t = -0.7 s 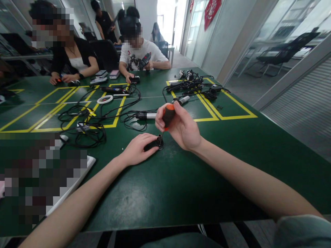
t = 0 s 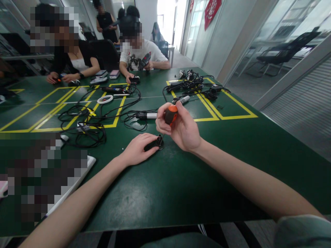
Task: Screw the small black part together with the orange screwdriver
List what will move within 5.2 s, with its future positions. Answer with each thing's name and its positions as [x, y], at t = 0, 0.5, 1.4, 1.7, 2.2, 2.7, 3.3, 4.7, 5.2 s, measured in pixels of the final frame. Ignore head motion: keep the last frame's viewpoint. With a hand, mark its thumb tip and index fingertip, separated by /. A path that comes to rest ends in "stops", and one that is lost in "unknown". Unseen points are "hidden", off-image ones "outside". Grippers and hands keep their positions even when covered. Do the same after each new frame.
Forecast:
right hand: [178, 89]/[161, 119] [178, 87]/[163, 124] [177, 91]/[170, 128] [178, 93]/[167, 120] [176, 96]/[166, 119] [175, 100]/[166, 119] [178, 90]/[166, 125] [171, 96]/[161, 119] [178, 88]/[164, 120]

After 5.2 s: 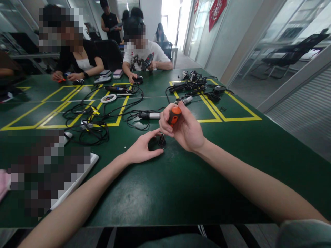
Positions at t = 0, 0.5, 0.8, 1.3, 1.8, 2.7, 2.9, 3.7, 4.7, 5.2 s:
left hand: [161, 150]/[164, 135] [139, 128]/[154, 123] [144, 130]/[152, 131] [145, 133]/[150, 143] [157, 146]/[159, 139] [163, 149]/[163, 142] stops
right hand: [182, 88]/[167, 120] [182, 89]/[167, 121] [188, 88]/[168, 120] [177, 102]/[169, 118] [184, 90]/[166, 117] [178, 101]/[170, 116] [183, 92]/[168, 124] [154, 121]/[163, 128] [160, 135]/[155, 125] [159, 137]/[152, 118]

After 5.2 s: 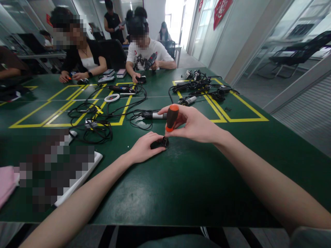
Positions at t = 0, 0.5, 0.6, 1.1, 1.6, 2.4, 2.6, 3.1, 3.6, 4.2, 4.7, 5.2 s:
right hand: [163, 137]/[156, 118] [166, 134]/[155, 115] [166, 133]/[158, 115] [166, 131]/[156, 103] [166, 121]/[156, 108] [162, 119]/[157, 112] [168, 117]/[157, 107] [166, 116]/[160, 107] [167, 114]/[162, 112] [167, 117]/[156, 111] [164, 118]/[158, 117] [160, 122]/[159, 123]

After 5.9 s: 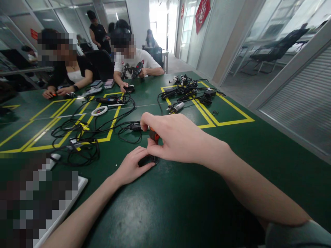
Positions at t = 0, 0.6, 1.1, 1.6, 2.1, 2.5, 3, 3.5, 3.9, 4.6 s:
right hand: [147, 139]/[143, 133] [142, 134]/[146, 132] [138, 139]/[144, 137] [147, 138]/[140, 128] [143, 133]/[151, 135] [141, 140]/[156, 140] [145, 138]/[150, 136] [146, 137]/[150, 135] [139, 142]/[146, 140] [142, 141]/[144, 138]

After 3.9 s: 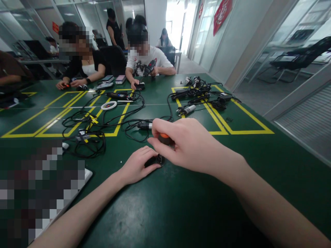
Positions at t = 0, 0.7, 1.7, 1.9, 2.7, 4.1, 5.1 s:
right hand: [149, 141]/[155, 140] [152, 140]/[153, 138] [148, 150]/[158, 145] [155, 143]/[155, 139] [154, 137]/[154, 135] [152, 136]/[161, 139] [155, 135]/[156, 133]

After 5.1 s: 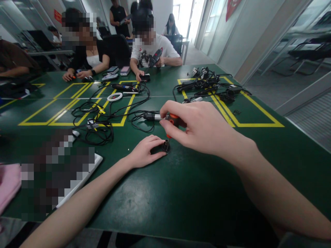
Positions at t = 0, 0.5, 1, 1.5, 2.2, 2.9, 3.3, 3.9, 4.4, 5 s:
orange and black screwdriver: [173, 123] [175, 121] [173, 123] [169, 127] [167, 118] [181, 129] [174, 133] [176, 129] [166, 139] [173, 131]
left hand: [166, 154]/[169, 145] [166, 154]/[169, 146] [166, 154]/[169, 146] [166, 154]/[168, 147] [167, 153]/[168, 148] [167, 157]/[168, 151] [167, 157]/[169, 150] [167, 156]/[168, 153] [167, 156]/[166, 155] [167, 156]/[168, 151]
right hand: [162, 122]/[163, 121] [165, 124]/[163, 121] [159, 124]/[163, 122] [161, 131]/[164, 129] [156, 119]/[161, 120] [165, 139]/[173, 140] [166, 144]/[166, 149] [167, 142]/[167, 145] [162, 149]/[163, 151] [164, 145]/[170, 144]

